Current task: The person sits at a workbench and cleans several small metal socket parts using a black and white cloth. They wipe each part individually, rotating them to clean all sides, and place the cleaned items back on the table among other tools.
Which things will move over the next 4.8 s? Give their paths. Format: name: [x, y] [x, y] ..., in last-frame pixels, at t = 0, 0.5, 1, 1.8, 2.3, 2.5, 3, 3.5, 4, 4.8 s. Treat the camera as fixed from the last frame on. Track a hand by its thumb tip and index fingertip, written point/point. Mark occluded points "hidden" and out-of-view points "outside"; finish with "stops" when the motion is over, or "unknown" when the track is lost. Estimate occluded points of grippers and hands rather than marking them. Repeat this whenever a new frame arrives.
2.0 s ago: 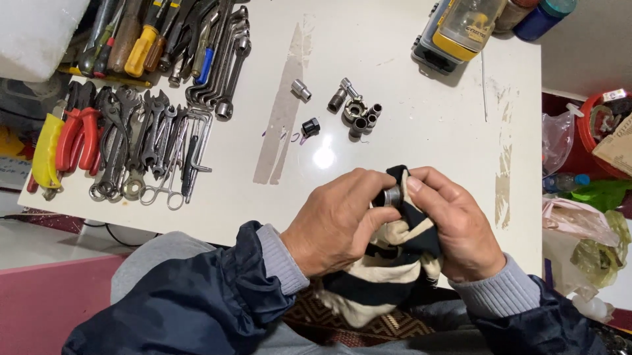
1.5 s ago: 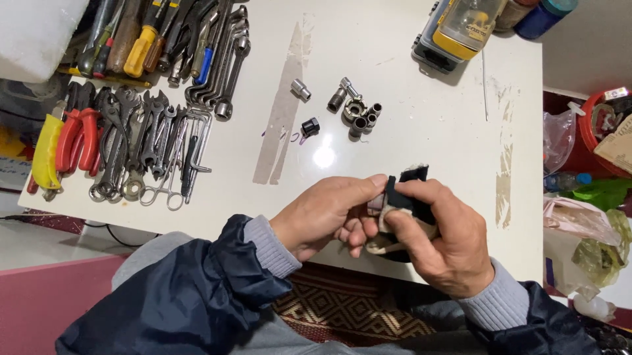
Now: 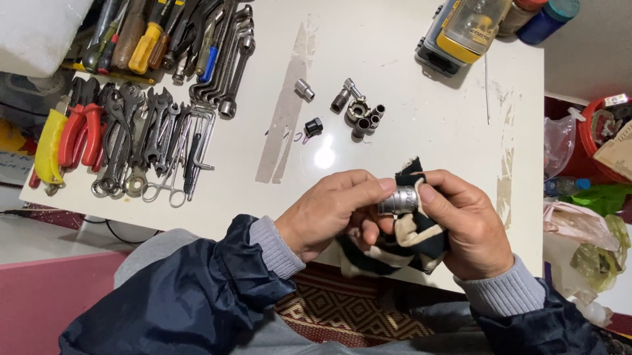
black and white striped cloth: [405, 229] [410, 221] [402, 228] [418, 212] [411, 221] [405, 227] [408, 232] [400, 227] [400, 217] [400, 219]
large chrome socket: [398, 200] [395, 191] [396, 189] [395, 185] [389, 187] [388, 186] [386, 192] [381, 183] stops
left hand: [392, 182]/[386, 201] [394, 186]/[386, 189] [387, 180]/[387, 189] [385, 170]/[386, 189] [380, 167]/[384, 193] [380, 170]/[382, 188] [393, 204]/[380, 193] [385, 185]/[381, 178] [387, 183]/[385, 173] [386, 185]/[373, 173]
right hand: [423, 191]/[409, 189] [424, 193]/[409, 166] [425, 175]/[420, 168] [423, 187]/[437, 157] [423, 189]/[411, 180] [410, 205]/[404, 185] [417, 193]/[414, 182] [410, 203]/[415, 185] [406, 194]/[410, 183] [404, 193]/[402, 174]

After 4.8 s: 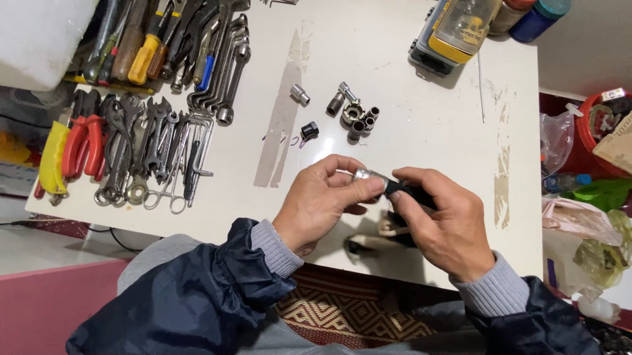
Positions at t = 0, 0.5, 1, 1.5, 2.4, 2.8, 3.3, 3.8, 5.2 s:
black and white striped cloth: [395, 219] [461, 210] [471, 202] [480, 182] [478, 173] [480, 175] [478, 174] [466, 193] [464, 209]
large chrome socket: [369, 179] [346, 134] [316, 34] outside outside outside outside outside outside
left hand: [379, 185]/[367, 174] [358, 147]/[338, 120] [330, 49]/[317, 34] [331, 6]/outside [336, 3]/outside [337, 2]/outside [339, 4]/outside [330, 62]/[324, 62] [334, 117]/[328, 99]
right hand: [397, 193]/[395, 175] [407, 214]/[418, 190] [409, 211]/[427, 186] [414, 214]/[428, 194] [406, 202]/[426, 193] [407, 207]/[428, 196] [402, 207]/[427, 194] [406, 207]/[423, 190] [411, 213]/[424, 189]

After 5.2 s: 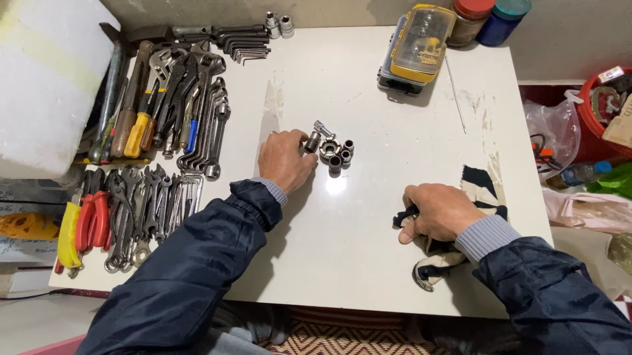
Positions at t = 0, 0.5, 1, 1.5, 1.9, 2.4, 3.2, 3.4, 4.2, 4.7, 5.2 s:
black and white striped cloth: [456, 229] [455, 232] [455, 230] [454, 232] [436, 228] [454, 204] [419, 234] [402, 222] [352, 258] [348, 248] [364, 220]
dark gray socket: [335, 166] [335, 166] [335, 166] [336, 164] [335, 161] [311, 179] [326, 243] [331, 241] hidden hidden [345, 222]
left hand: [312, 156]/[304, 141] [316, 153]/[304, 142] [314, 157]/[306, 148] [343, 175]/[328, 159] [341, 166]/[328, 161] [307, 176]/[299, 182] [311, 237]/[318, 246] [316, 232]/[323, 243] [336, 230]/[336, 226] [335, 236]/[341, 233] [325, 219]/[331, 223]
right hand: [402, 240]/[413, 213] [401, 240]/[412, 213] [401, 240]/[413, 212] [402, 241]/[413, 212] [431, 264]/[433, 199] [460, 202]/[469, 185] [432, 206]/[439, 196] [412, 214]/[412, 203] [356, 231]/[346, 204] [350, 245]/[339, 219] [363, 211]/[359, 185]

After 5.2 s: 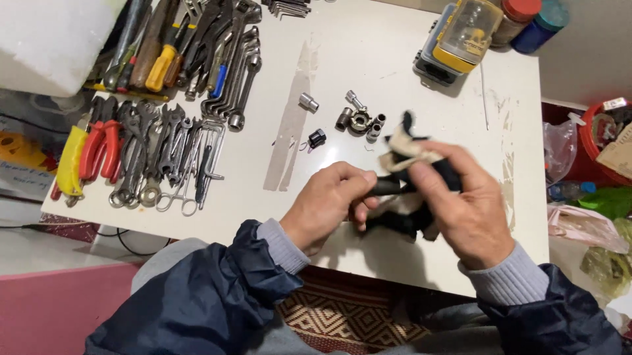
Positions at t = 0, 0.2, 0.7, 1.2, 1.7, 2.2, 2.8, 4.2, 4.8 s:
black and white striped cloth: [415, 180] [435, 163] [399, 172] [416, 178] [410, 184] [428, 170] [402, 178] [411, 190] [402, 189]
left hand: [372, 177]/[373, 183] [373, 163]/[374, 178] [379, 175]/[399, 177] [385, 184]/[405, 171] [379, 178]/[401, 167] [382, 175]/[403, 161] [377, 173]/[394, 175] [382, 173]/[396, 191] [376, 171]/[386, 194]
right hand: [418, 171]/[414, 147] [440, 170]/[445, 141] [398, 191]/[397, 170] [425, 165]/[422, 148] [418, 169]/[418, 150] [437, 158]/[435, 138] [400, 202]/[399, 179] [407, 181]/[405, 169] [396, 195]/[395, 184]

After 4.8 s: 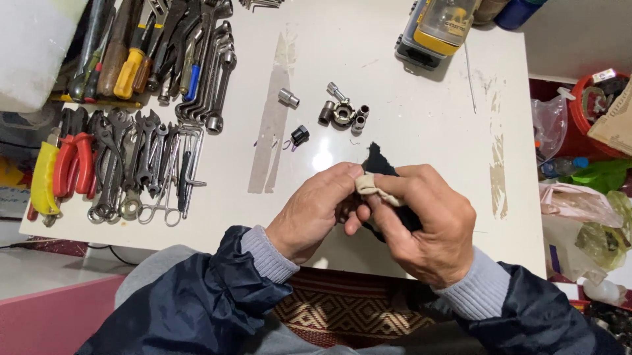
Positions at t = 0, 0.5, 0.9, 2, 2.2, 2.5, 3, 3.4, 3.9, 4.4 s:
black and white striped cloth: [383, 187] [393, 187] [383, 195] [374, 188] [383, 196] [375, 191] [385, 205] [376, 208] [378, 216] [378, 201]
dark gray socket: [366, 185] [368, 180] [367, 179] [357, 166] [356, 168] [355, 170] [362, 181] [363, 179] [363, 176] [364, 173]
left hand: [357, 169]/[369, 192] [367, 173]/[382, 186] [360, 174]/[374, 168] [361, 167]/[371, 164] [365, 171]/[368, 172] [361, 176]/[360, 170] [371, 192]/[366, 178] [363, 171]/[362, 195] [363, 173]/[348, 206] [355, 166]/[350, 188]
right hand: [377, 194]/[375, 182] [392, 172]/[390, 160] [382, 175]/[381, 168] [376, 195]/[378, 166] [381, 193]/[378, 170] [393, 197]/[380, 154] [384, 199]/[381, 173] [401, 187]/[373, 167] [378, 194]/[366, 175] [378, 217]/[399, 180]

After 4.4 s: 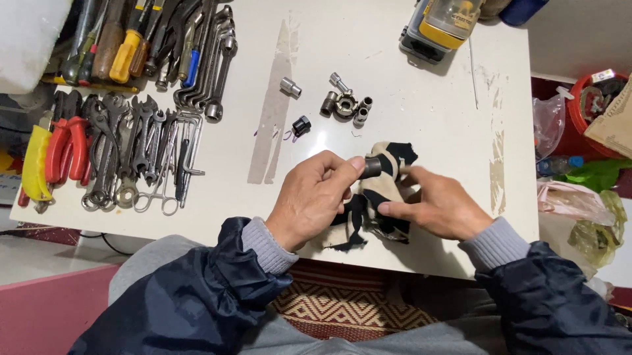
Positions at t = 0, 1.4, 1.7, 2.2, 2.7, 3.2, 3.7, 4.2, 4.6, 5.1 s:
black and white striped cloth: [380, 195] [379, 187] [373, 204] [393, 207] [369, 198] [367, 216] [386, 205] [374, 206] [388, 199] [388, 207]
left hand: [360, 159]/[353, 182] [367, 172]/[364, 190] [367, 177]/[363, 187] [378, 182]/[372, 174] [364, 173]/[355, 200] [369, 171]/[358, 203] [369, 169]/[367, 179] [368, 171]/[370, 182] [358, 159]/[363, 168] [368, 172]/[371, 165]
right hand: [380, 211]/[401, 175] [382, 193]/[383, 162] [388, 193]/[387, 165] [397, 179]/[388, 160] [379, 200]/[381, 183] [391, 202]/[379, 189] [407, 167]/[407, 150] [387, 186]/[387, 165] [420, 156]/[429, 138] [404, 175]/[406, 165]

